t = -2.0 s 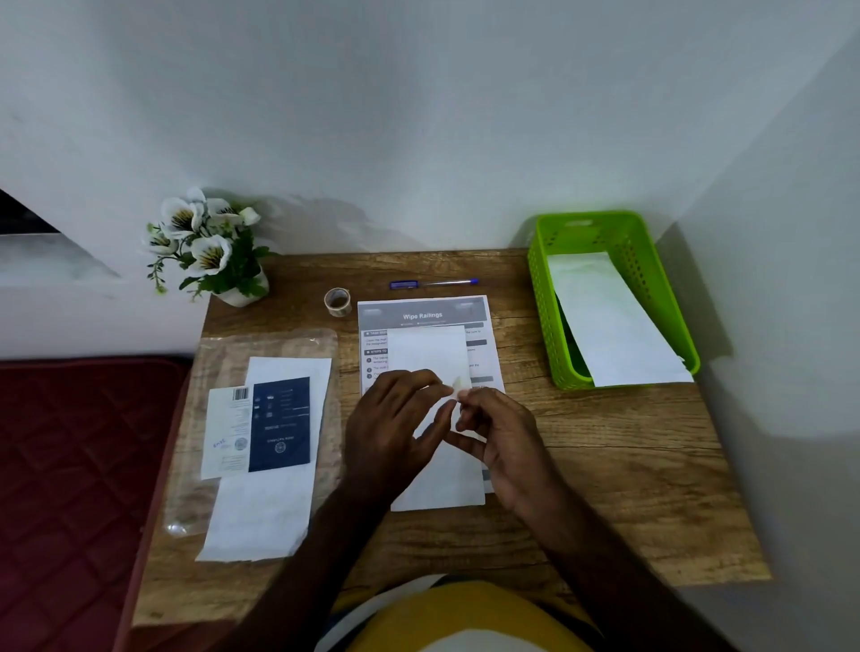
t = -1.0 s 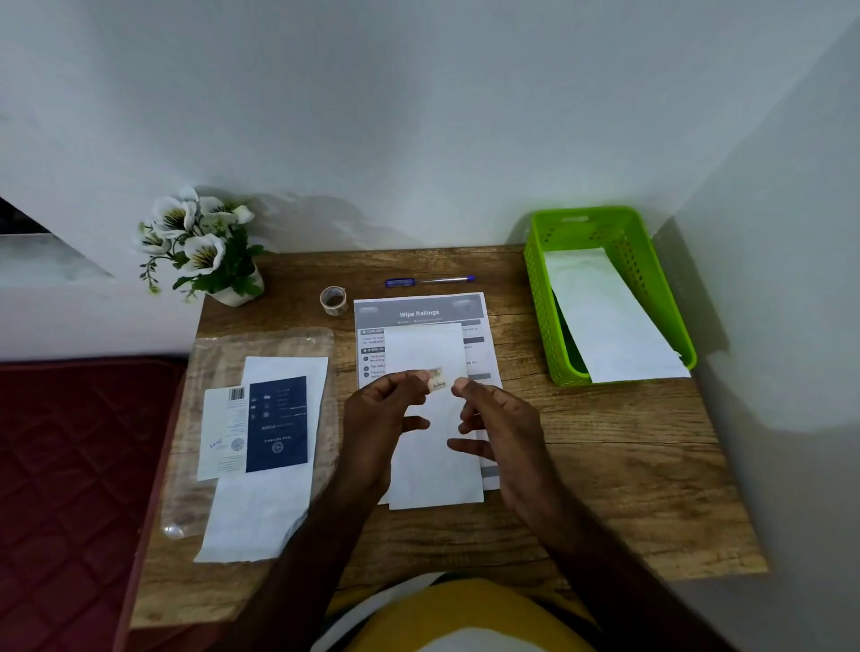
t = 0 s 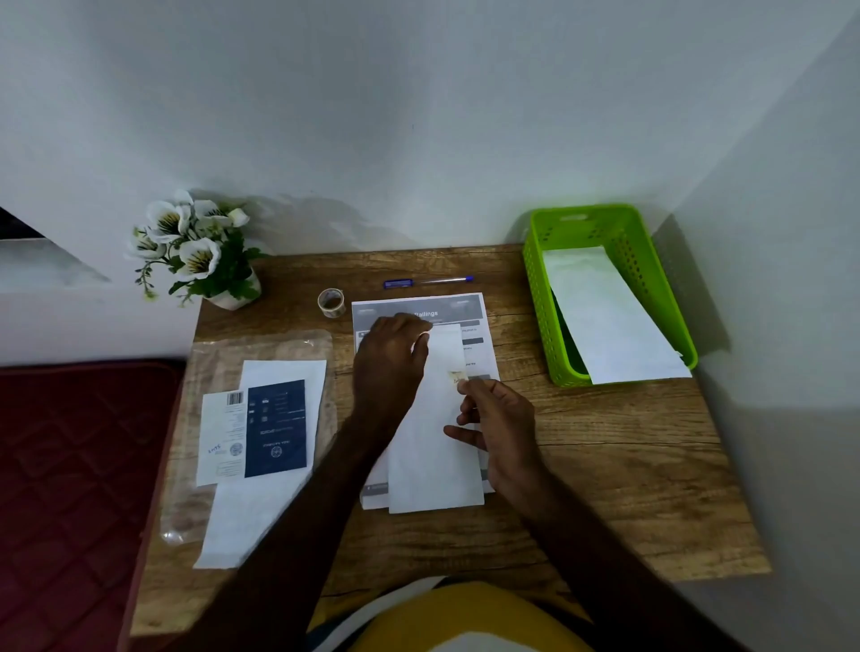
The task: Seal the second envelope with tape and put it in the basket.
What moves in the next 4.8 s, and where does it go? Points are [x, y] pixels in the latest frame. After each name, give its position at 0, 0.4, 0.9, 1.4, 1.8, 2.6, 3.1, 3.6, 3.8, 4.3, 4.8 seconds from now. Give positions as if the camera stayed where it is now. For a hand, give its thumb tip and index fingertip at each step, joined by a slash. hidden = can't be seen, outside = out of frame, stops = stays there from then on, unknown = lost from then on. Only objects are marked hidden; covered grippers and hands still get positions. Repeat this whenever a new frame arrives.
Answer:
small piece of tape: [457, 378] [457, 349] [452, 333] [452, 332] [452, 333] [452, 333] [451, 336] stops
left hand: [424, 340]/[420, 324] [437, 334]/[437, 327] [439, 325]/[437, 325] [444, 324]/[439, 324] [447, 327]/[441, 328] [448, 328]/[443, 329] [434, 319]/[435, 320] [418, 353]/[421, 336] [415, 354]/[412, 337] [416, 355]/[409, 336] [412, 364]/[407, 336]
right hand: [459, 384]/[456, 390] [457, 358]/[454, 364] [451, 338]/[451, 351] [453, 337]/[452, 349] [455, 340]/[452, 351] [451, 335]/[453, 352] [469, 344]/[469, 352] [434, 370]/[457, 330] [442, 377]/[449, 339] [440, 374]/[453, 335] [430, 384]/[449, 347]

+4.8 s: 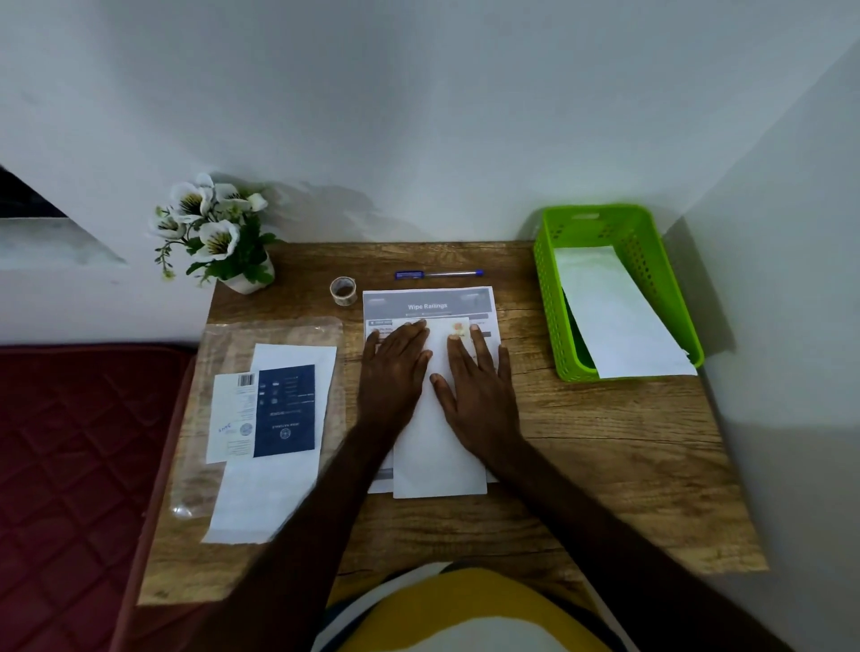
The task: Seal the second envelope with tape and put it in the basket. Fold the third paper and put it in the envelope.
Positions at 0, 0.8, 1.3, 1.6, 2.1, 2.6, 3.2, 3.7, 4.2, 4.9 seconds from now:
small piece of tape: [458, 328] [458, 328] [458, 328] [461, 323] [460, 307] [469, 286] hidden hidden hidden hidden
white envelope: [433, 406] [433, 406] [431, 407] [432, 405] [436, 393] [457, 379] [695, 197] [634, 309] [628, 329] [628, 329]
left hand: [422, 354]/[418, 327] [394, 322]/[396, 315] [409, 326]/[403, 319] [401, 320]/[402, 319] [396, 303]/[401, 305] [394, 300]/[405, 305] [400, 331]/[411, 335] [399, 332]/[410, 338] [406, 328]/[409, 326] [407, 356]/[399, 341]
right hand: [439, 374]/[459, 339] [449, 457]/[456, 417] [450, 452]/[457, 412] [472, 399]/[502, 358] [463, 425]/[456, 416] [492, 402]/[490, 391] [716, 280]/[714, 245] [598, 336]/[603, 319] [517, 353]/[514, 342] [448, 343]/[469, 283]

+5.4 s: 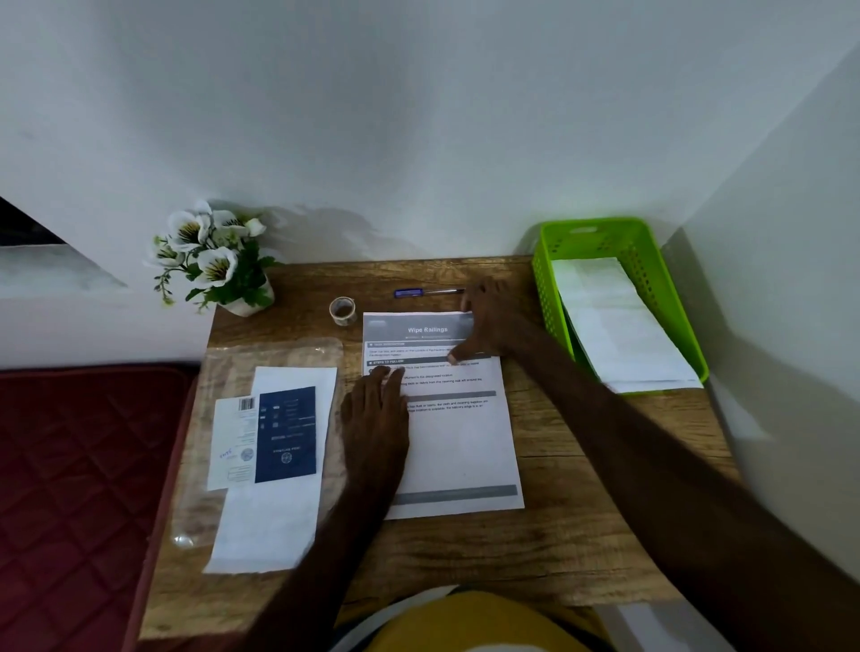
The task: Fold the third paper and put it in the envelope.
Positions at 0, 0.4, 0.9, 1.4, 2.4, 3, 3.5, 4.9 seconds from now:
left hand: [402, 401]/[391, 376] [400, 400]/[393, 370] [403, 392]/[386, 353] [418, 402]/[409, 373] [420, 405]/[407, 374] [421, 403]/[407, 374] [421, 404]/[405, 373] [418, 411]/[409, 372]
right hand: [447, 364]/[466, 314] [461, 338]/[458, 311] [471, 361]/[461, 338] [468, 382]/[460, 348] [471, 381]/[476, 343] [451, 379]/[463, 332] [450, 383]/[458, 345] [469, 397]/[456, 371]

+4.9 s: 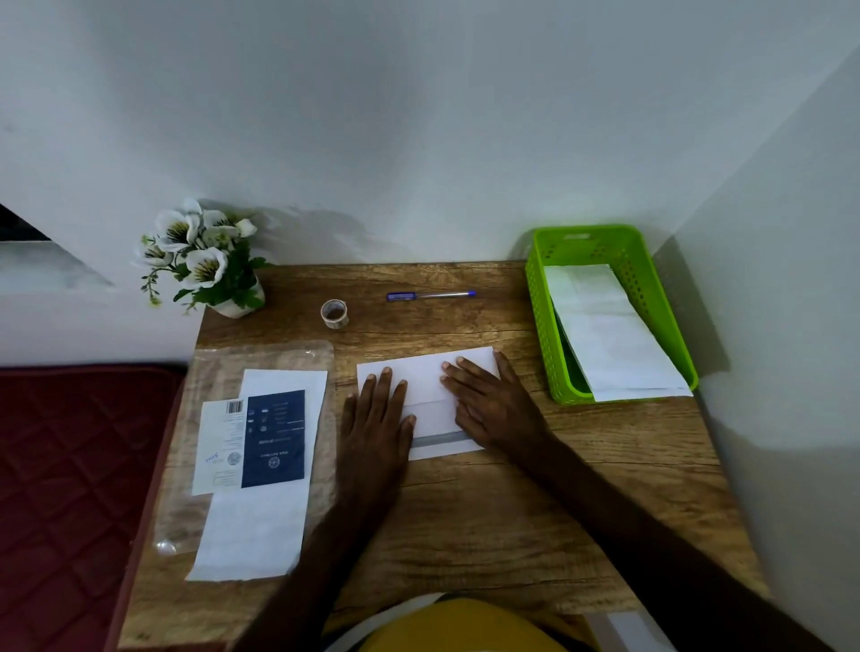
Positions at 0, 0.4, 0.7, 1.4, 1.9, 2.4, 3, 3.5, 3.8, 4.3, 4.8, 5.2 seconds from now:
printed paper sheet: [430, 402] [431, 402] [428, 404] [429, 404] [428, 408] [422, 394] [429, 385] stops
left hand: [408, 415]/[400, 377] [398, 402]/[393, 366] [399, 405]/[394, 368] [399, 405]/[390, 368] [397, 408]/[391, 373] [392, 412]/[379, 372] [405, 417]/[399, 375] stops
right hand: [460, 402]/[447, 376] [406, 397]/[401, 358] [444, 396]/[451, 356] [441, 396]/[456, 352] [438, 400]/[449, 362] [450, 378]/[441, 368] [457, 416]/[437, 385] [416, 409]/[412, 371] [461, 402]/[471, 363] [413, 402]/[411, 361] [458, 404]/[472, 361] [458, 403]/[472, 361]

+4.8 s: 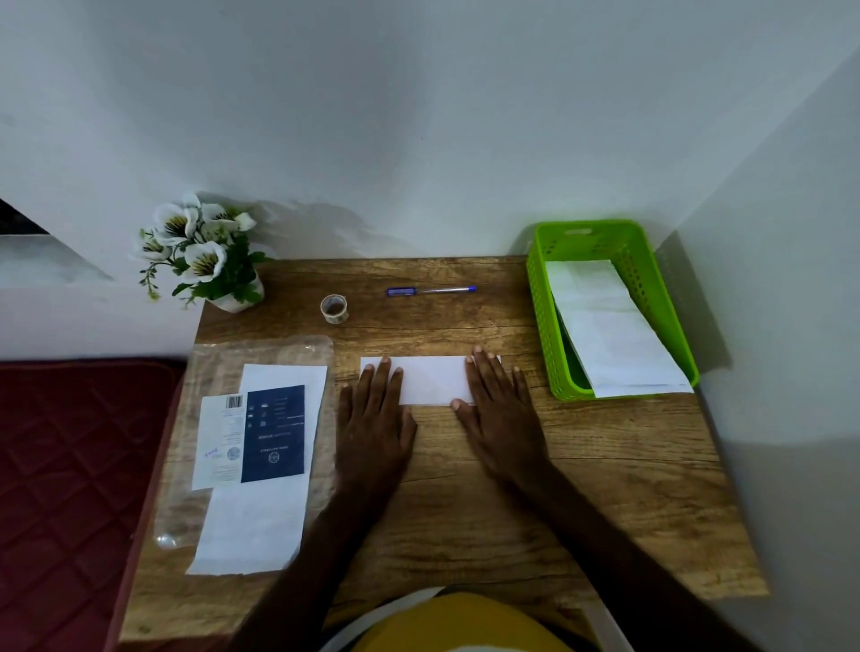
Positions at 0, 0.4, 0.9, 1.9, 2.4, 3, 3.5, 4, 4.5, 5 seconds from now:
white envelope: [263, 467] [263, 467] [263, 467] [263, 467] [263, 467] [252, 482] [198, 534] [273, 460] [360, 421] [364, 418]
left hand: [408, 411]/[395, 368] [409, 409]/[396, 368] [409, 410]/[396, 368] [313, 392]/[305, 354] [249, 410]/[246, 376] [244, 411]/[246, 379] [233, 404]/[237, 370] [244, 385]/[258, 420] [291, 405]/[300, 389] [318, 375]/[329, 397]
right hand: [458, 399]/[473, 357] [458, 399]/[473, 356] [459, 400]/[472, 358] [373, 502]/[372, 477] [289, 578]/[281, 527] [249, 579]/[260, 562] [236, 510]/[236, 510] [398, 368]/[386, 376] [437, 403]/[422, 417] [406, 424]/[414, 441]

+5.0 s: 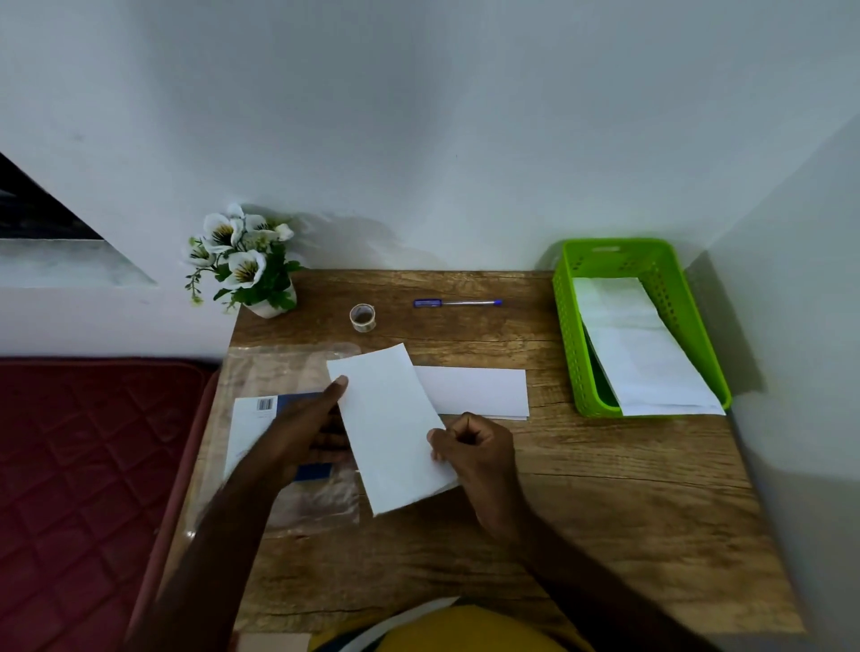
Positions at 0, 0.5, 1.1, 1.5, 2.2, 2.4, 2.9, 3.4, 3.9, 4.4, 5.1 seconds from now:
printed paper sheet: [458, 391] [458, 391] [458, 391] [458, 391] [455, 390] [453, 389] [479, 372] [498, 410] [484, 422] [478, 413] [438, 418]
white envelope: [391, 425] [348, 407] [331, 406] [331, 402] [331, 402] [331, 402] [327, 399] [327, 399] [327, 399] [328, 398] [332, 404]
left hand: [347, 381]/[355, 403] [294, 400]/[294, 398] [418, 436]/[391, 402] [420, 441]/[383, 402] [404, 429]/[374, 392] [403, 428]/[374, 392] [401, 436]/[385, 423] [401, 441]/[389, 430] [394, 431]/[387, 426] [393, 427]/[385, 423] [404, 431]/[392, 430]
right hand: [431, 433]/[439, 450] [430, 430]/[444, 392] [421, 401]/[428, 365] [490, 396]/[535, 386] [475, 395]/[530, 383] [483, 395]/[520, 386] [523, 367]/[514, 362] [558, 405]/[547, 419] [544, 414]/[535, 406] [535, 404]/[526, 397] [494, 415]/[488, 420]

